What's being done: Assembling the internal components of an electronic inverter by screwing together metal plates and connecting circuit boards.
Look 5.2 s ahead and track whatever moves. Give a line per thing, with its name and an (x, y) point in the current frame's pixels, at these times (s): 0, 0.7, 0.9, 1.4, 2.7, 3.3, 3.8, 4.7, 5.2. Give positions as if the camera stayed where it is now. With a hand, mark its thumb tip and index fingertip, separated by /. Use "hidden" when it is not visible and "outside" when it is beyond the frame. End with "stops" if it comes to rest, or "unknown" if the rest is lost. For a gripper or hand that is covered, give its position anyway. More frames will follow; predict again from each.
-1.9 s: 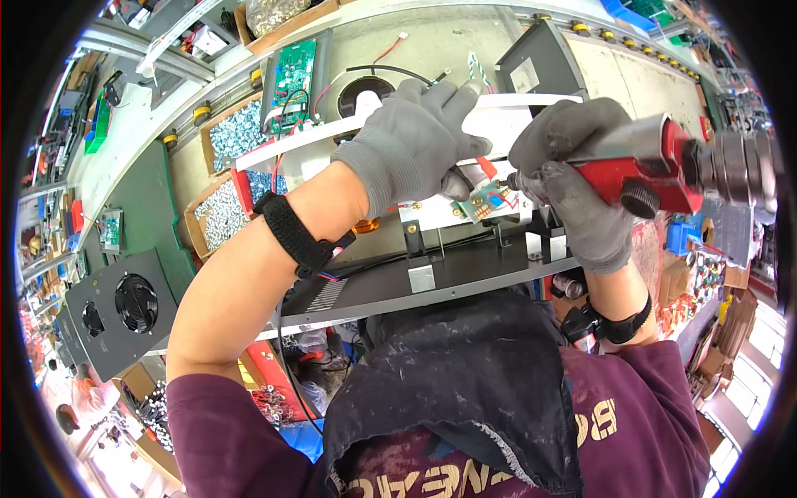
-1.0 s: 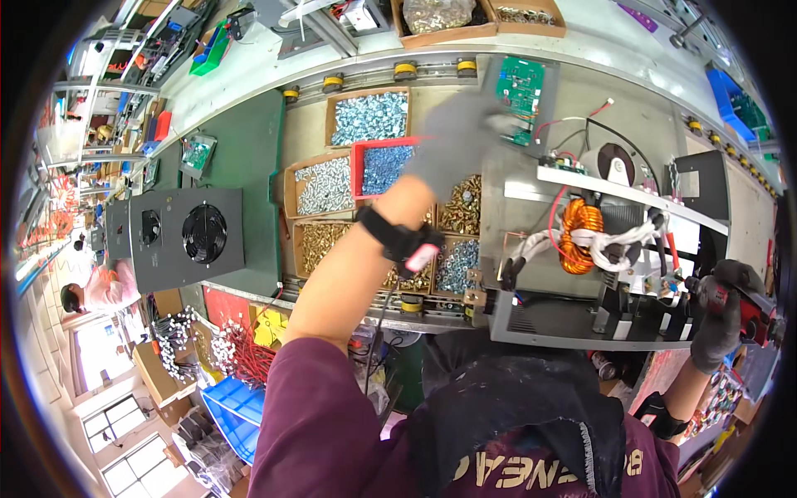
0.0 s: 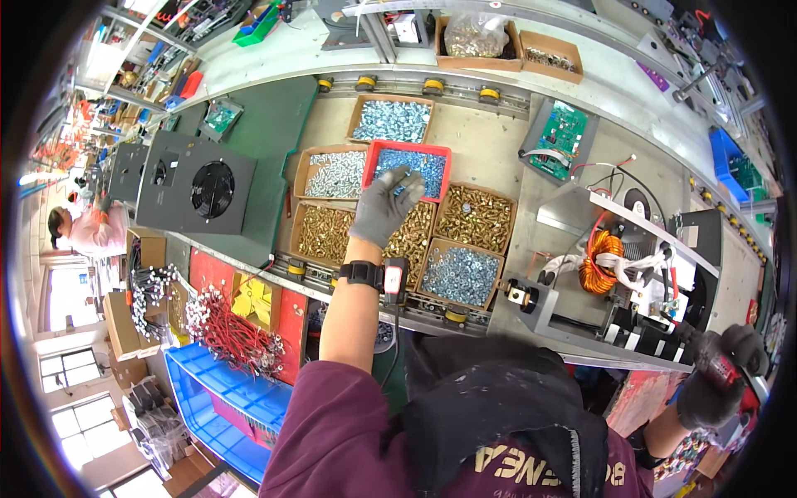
red pneumatic screwdriver: (732, 376) (531, 469) (383, 449) (234, 353) hidden (753, 328) (748, 298) (767, 330) (766, 326)
yellow insulating plate: hidden hidden hidden hidden (605, 245) (673, 282) (676, 287) (687, 287) (694, 288)
left hand: (388, 173)/(405, 168) (425, 298)/(448, 324) (369, 301)/(389, 319) (290, 274)/(310, 289) (611, 249)/(578, 250) (672, 291)/(671, 270) (672, 300)/(675, 270) (707, 275)/(700, 277) (708, 275)/(703, 276)
right hand: (736, 389)/(747, 349) outside/(568, 444) (376, 496)/(414, 436) (221, 372)/(231, 325) unknown

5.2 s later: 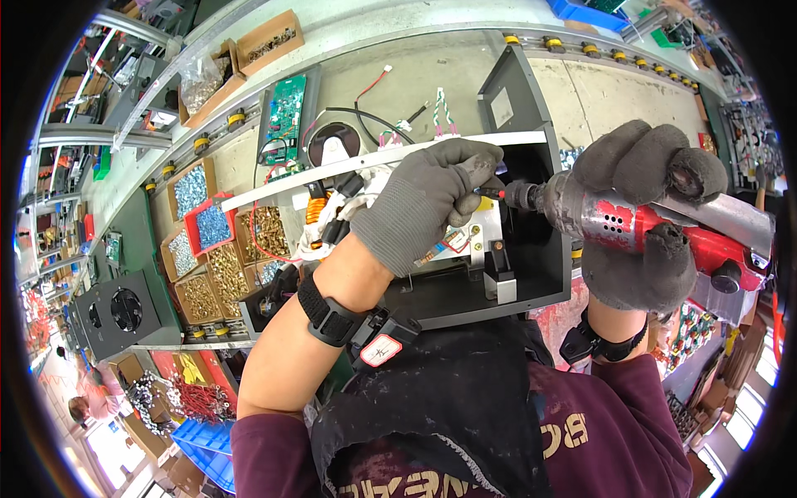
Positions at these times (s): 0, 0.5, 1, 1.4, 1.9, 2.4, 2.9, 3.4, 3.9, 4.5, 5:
red pneumatic screwdriver: (650, 227) (647, 236) (662, 217) (577, 207) (537, 304) (567, 202) (568, 185) (650, 216) (623, 200) (561, 119) (555, 111)
left hand: (487, 160)/(496, 162) (486, 163)/(505, 165) (479, 154)/(496, 176) (416, 137)/(428, 147) (374, 155)/(357, 152) (380, 152)/(363, 148) (428, 149)/(437, 148) (475, 142)/(491, 176) (465, 141)/(483, 190) (428, 167)/(442, 166) (433, 162)/(440, 167)
right hand: (656, 259)/(664, 171) (662, 269)/(678, 196) (689, 223)/(674, 156) (558, 207)/(575, 159) (480, 277)/(491, 268) (513, 193)/(533, 162) (519, 185)/(533, 146) (652, 212)/(659, 153) (636, 186)/(648, 116) (496, 119)/(511, 93) (498, 125)/(497, 87)

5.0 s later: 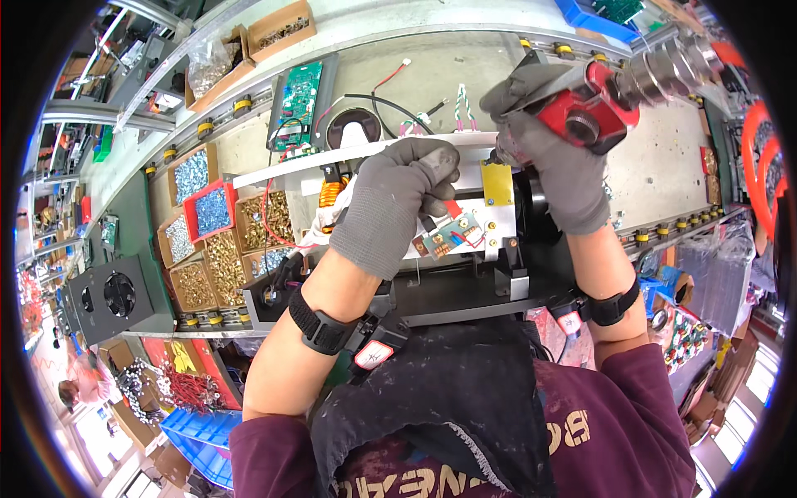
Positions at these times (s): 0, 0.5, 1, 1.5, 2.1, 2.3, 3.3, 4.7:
red pneumatic screwdriver: (573, 115) (649, 214) (654, 229) (619, 210) (610, 210) (606, 194) (598, 216) (604, 198)
left hand: (448, 156)/(453, 162) (470, 143)/(480, 182) (473, 150)/(483, 173) (460, 173)/(471, 165) (459, 156)/(470, 184) (443, 163)/(458, 165) (446, 164)/(462, 169) (452, 163)/(469, 172)
right hand: (517, 124)/(519, 87) (650, 196)/(649, 147) (633, 245)/(668, 172) (569, 195)/(589, 167) (542, 196)/(553, 175) (557, 191)/(571, 164) (558, 196)/(584, 177) (579, 195)/(596, 147)

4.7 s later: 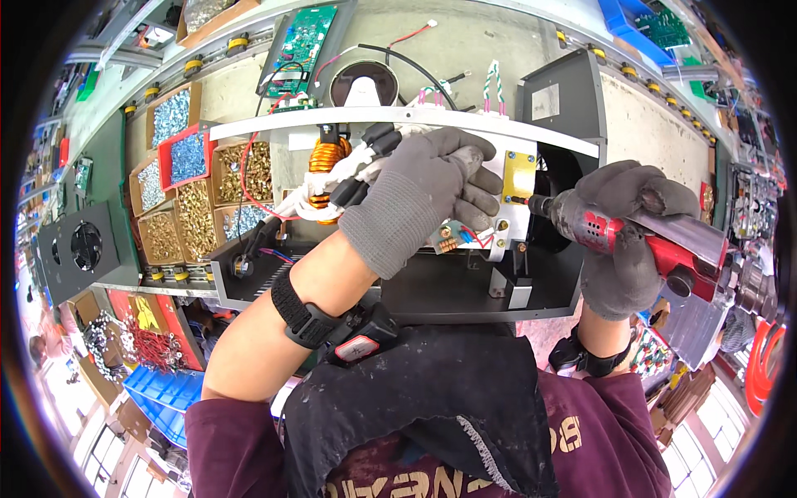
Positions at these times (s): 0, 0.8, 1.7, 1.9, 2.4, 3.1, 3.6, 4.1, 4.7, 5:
red pneumatic screwdriver: (641, 239) (664, 253) (533, 329) (529, 329) (512, 332) hidden hidden hidden (537, 341) (522, 341)
inverter chassis with copper coil: (417, 212) (417, 212) (431, 173) (489, 171) (632, 179) (705, 214) stops
grey conveyor pallet: (442, 37) (442, 37) (464, 42) (515, 48) (593, 91) hidden hidden hidden (683, 178) (683, 178)
inverter chassis with fan and heatsink: (78, 251) (78, 251) (78, 251) (78, 251) (78, 251) (78, 251) (73, 253) (83, 257) (178, 236) (318, 210)
green conveyor pallet: (108, 174) (108, 174) (108, 174) (108, 174) (108, 174) (108, 174) (107, 191) (142, 181) (272, 149) (385, 124)
left hand: (477, 149)/(490, 161) (185, 186)/(202, 185) (270, 242)/(283, 242) (332, 219)/(350, 222) (519, 229)/(517, 223) (164, 219)/(158, 224) (147, 238)/(137, 249) (188, 242)/(182, 249) (326, 268)/(323, 243) (401, 268)/(408, 233)
right hand: (619, 228)/(647, 182) (653, 259)/(658, 218) (523, 332)/(542, 336) (521, 332)/(540, 334) (514, 342)/(535, 336) (476, 304)/(483, 296) (503, 296)/(519, 277) (462, 275)/(473, 252) (534, 364)/(547, 360) (634, 343)/(644, 342)

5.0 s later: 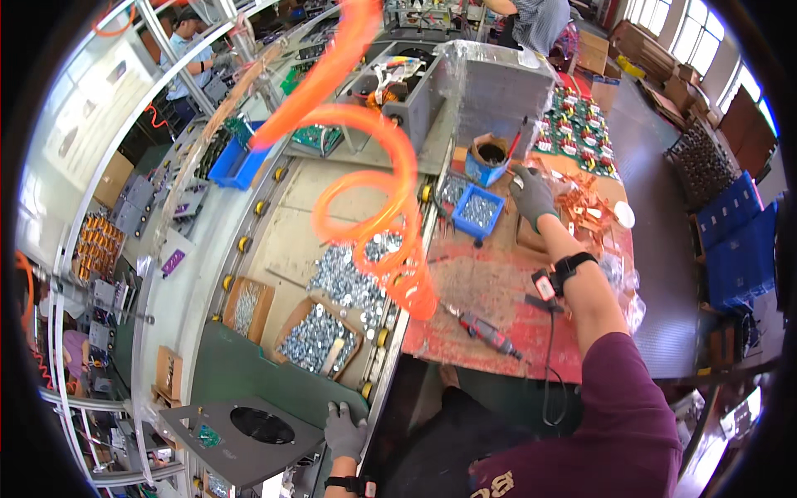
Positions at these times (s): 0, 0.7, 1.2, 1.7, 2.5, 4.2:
inverter chassis with fan and heatsink: (243, 446) (266, 383) (269, 375) (281, 419) (278, 419) (251, 399)
green conveyor pallet: (268, 386) (287, 335) (270, 307) (274, 358) (252, 379) (287, 346)
red-handled brush: hidden (536, 165) (526, 165) (540, 194) (248, 450) hidden
left hand: (363, 421)/(342, 404) (396, 368)/(380, 349) (371, 415)/(362, 403) (358, 433)/(353, 420) outside/(298, 493) (289, 473)/(275, 468)
right hand: (513, 186)/(515, 169) (542, 156)/(543, 157) (507, 153)/(501, 156) (563, 202)/(552, 197) (240, 458)/(240, 454) (555, 217)/(553, 214)

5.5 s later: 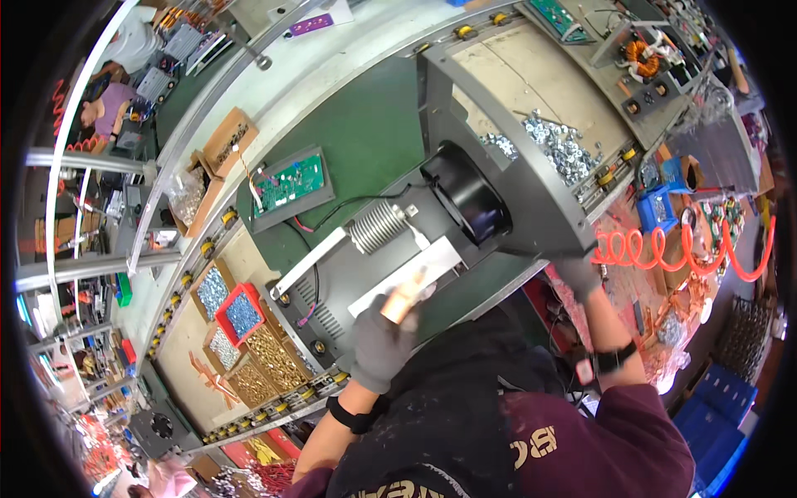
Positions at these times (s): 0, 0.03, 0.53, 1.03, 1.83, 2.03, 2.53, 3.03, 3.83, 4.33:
inverter chassis with fan and heatsink: (430, 230) (426, 226) (358, 295) (316, 316) stops
green conveyor pallet: (367, 174) (364, 170) (368, 193) (328, 235) stops
copper busbar: (405, 296) (387, 282) hidden hidden (223, 341) (247, 310) (265, 321) (267, 307) (266, 305) (269, 296)
left hand: (418, 312)/(413, 299) (409, 307)/(403, 297) (333, 338)/(330, 334) (308, 354)/(302, 354) (231, 339)/(239, 336) (254, 322)/(252, 315) (271, 324)/(263, 310) (273, 319)/(264, 305) (270, 317)/(264, 308) (276, 311)/(270, 306)
right hand: (535, 249)/(531, 237) (540, 235)/(540, 225) (497, 227)/(507, 230) (466, 183)/(458, 180) (508, 309)/(501, 301) (384, 391)/(378, 378) (279, 315)/(280, 308) (280, 311)/(294, 307) (288, 312)/(293, 306) (292, 312)/(295, 310)

